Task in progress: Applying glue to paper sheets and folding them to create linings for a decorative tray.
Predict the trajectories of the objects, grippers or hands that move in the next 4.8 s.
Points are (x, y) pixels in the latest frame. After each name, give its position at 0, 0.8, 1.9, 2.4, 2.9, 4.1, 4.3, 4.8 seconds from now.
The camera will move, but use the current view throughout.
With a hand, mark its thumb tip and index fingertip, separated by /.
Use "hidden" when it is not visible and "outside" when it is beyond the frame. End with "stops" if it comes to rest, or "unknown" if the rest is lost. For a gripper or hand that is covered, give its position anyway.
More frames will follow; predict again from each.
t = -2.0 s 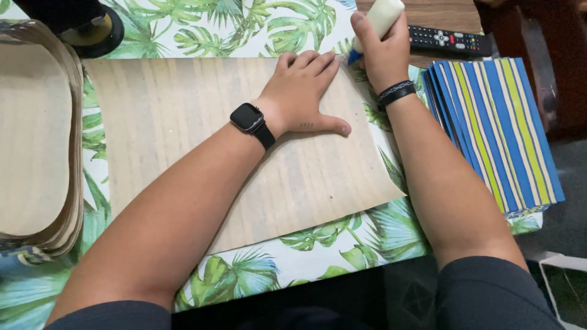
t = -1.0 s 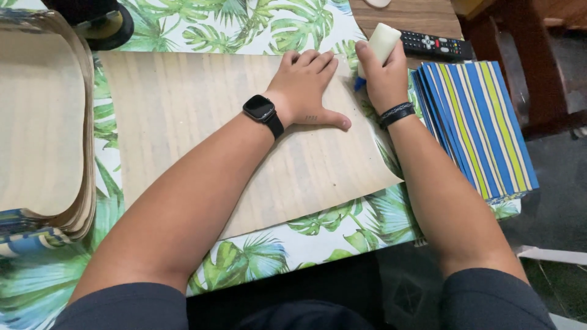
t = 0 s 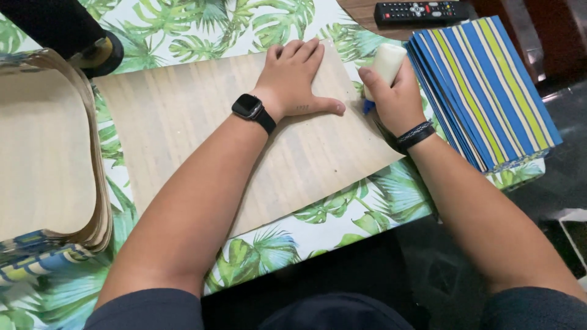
small glue bottle with blue nozzle: (383, 72) (407, 112) (454, 121) (454, 124) (453, 126) (447, 129) (444, 128) (369, 11)
striped paper sheet with beige back: (266, 151) (264, 149) (261, 136) (256, 159) (268, 129) (266, 144) (264, 139) (268, 138)
left hand: (345, 110)/(322, 45) (345, 110)/(324, 46) (286, 59)/(290, 62) (241, 59)/(258, 64) (160, 79)/(176, 75) (325, 81)/(318, 67) (330, 87)/(305, 51) (329, 92)/(296, 30)
right hand: (363, 69)/(377, 62) (385, 111)/(400, 102) (463, 106)/(441, 114) (464, 104)/(441, 118) (458, 108)/(440, 119) (455, 111)/(432, 121) (452, 110)/(428, 120) outside/(363, 6)

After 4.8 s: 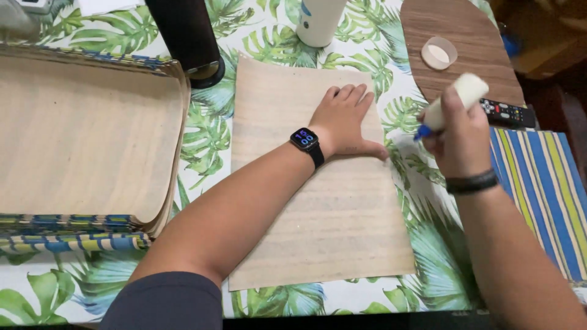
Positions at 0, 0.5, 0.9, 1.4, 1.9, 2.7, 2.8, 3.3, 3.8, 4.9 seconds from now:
small glue bottle with blue nozzle: (451, 104) (403, 38) (396, 39) (393, 41) (392, 51) (398, 74) (399, 77) (404, 94) (410, 111) (423, 161)
left hand: (388, 157)/(373, 93) (385, 148)/(370, 89) (384, 144)/(367, 86) (383, 141)/(364, 87) (383, 142)/(362, 84) unknown
right hand: (449, 87)/(446, 96) (399, 21)/(406, 25) (386, 26)/(401, 18) (379, 31)/(390, 34) (381, 41)/(391, 42) (386, 65)/(396, 61) (387, 68)/(396, 65) (391, 83)/(399, 84) (395, 101)/(404, 102) (408, 152)/(418, 155)

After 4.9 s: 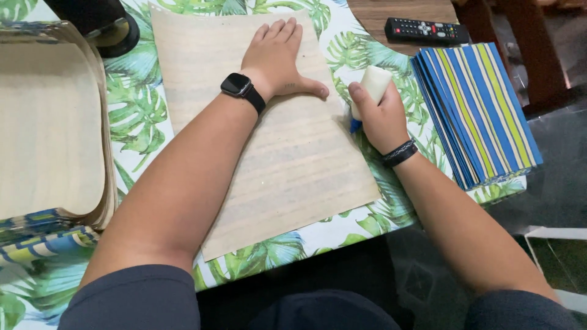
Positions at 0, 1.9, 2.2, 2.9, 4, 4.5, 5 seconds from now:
small glue bottle with blue nozzle: (370, 93) (421, 148) (432, 143) (411, 128) (408, 88) stops
right hand: (353, 86)/(364, 88) (431, 137)/(402, 144) (461, 126)/(413, 137) (392, 114)/(415, 134) (368, 129)/(364, 122) (360, 136)/(359, 134) (359, 137)/(358, 134)

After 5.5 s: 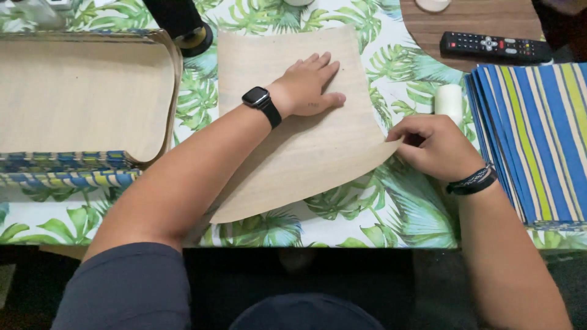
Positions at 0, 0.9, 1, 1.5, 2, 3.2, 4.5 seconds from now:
striped paper sheet with beige back: (295, 128) (290, 136) (285, 148) (293, 129) (291, 103) (285, 100) (286, 98)
left hand: (344, 97)/(338, 62) (317, 156)/(294, 150) (319, 168)/(294, 155) (314, 145)/(288, 135) (303, 117)/(292, 112) (290, 127)/(276, 114) (307, 152)/(286, 118)
right hand: (393, 145)/(389, 144) (388, 148)/(395, 158) (385, 147)/(395, 159) (384, 146)/(392, 156) (384, 133)/(399, 140) (309, 168)/(310, 120) (312, 169)/(309, 119)

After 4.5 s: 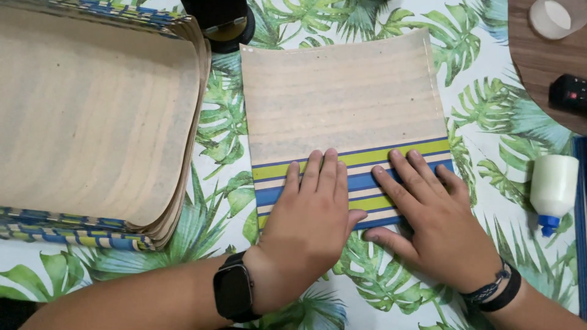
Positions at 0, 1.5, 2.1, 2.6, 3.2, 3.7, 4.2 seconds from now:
left hand: (365, 213)/(343, 162) (359, 222)/(337, 163) (360, 223)/(338, 162) (358, 224)/(334, 163) (356, 223)/(315, 160) (357, 219)/(339, 158) (363, 224)/(331, 156)
right hand: (368, 237)/(375, 170) (369, 240)/(374, 172) (368, 240)/(374, 173) (371, 240)/(376, 172) (391, 205)/(418, 149) (376, 225)/(385, 162) (367, 276)/(356, 218)

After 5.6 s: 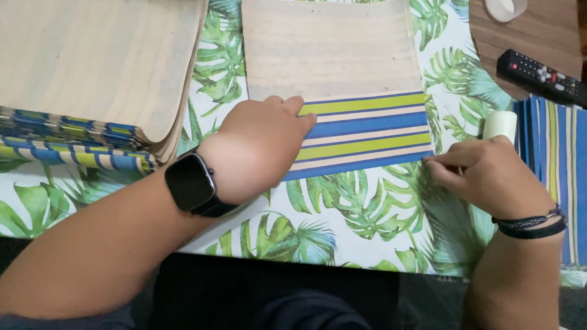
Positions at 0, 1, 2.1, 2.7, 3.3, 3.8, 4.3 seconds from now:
striped paper sheet with beige back: (338, 90) (339, 89) (339, 88) (350, 86) (341, 90) (339, 90) (333, 86)
left hand: (262, 156)/(309, 121) (276, 189)/(312, 122) (326, 169)/(341, 158) (326, 169)/(350, 152) (344, 172)/(360, 154) (341, 173)/(358, 153) (329, 172)/(349, 154)
right hand: (428, 168)/(431, 166) (425, 160)/(432, 163) (392, 160)/(407, 154) (379, 188)/(398, 117) (370, 169)/(413, 110) (374, 164)/(411, 100) (384, 162)/(417, 98)

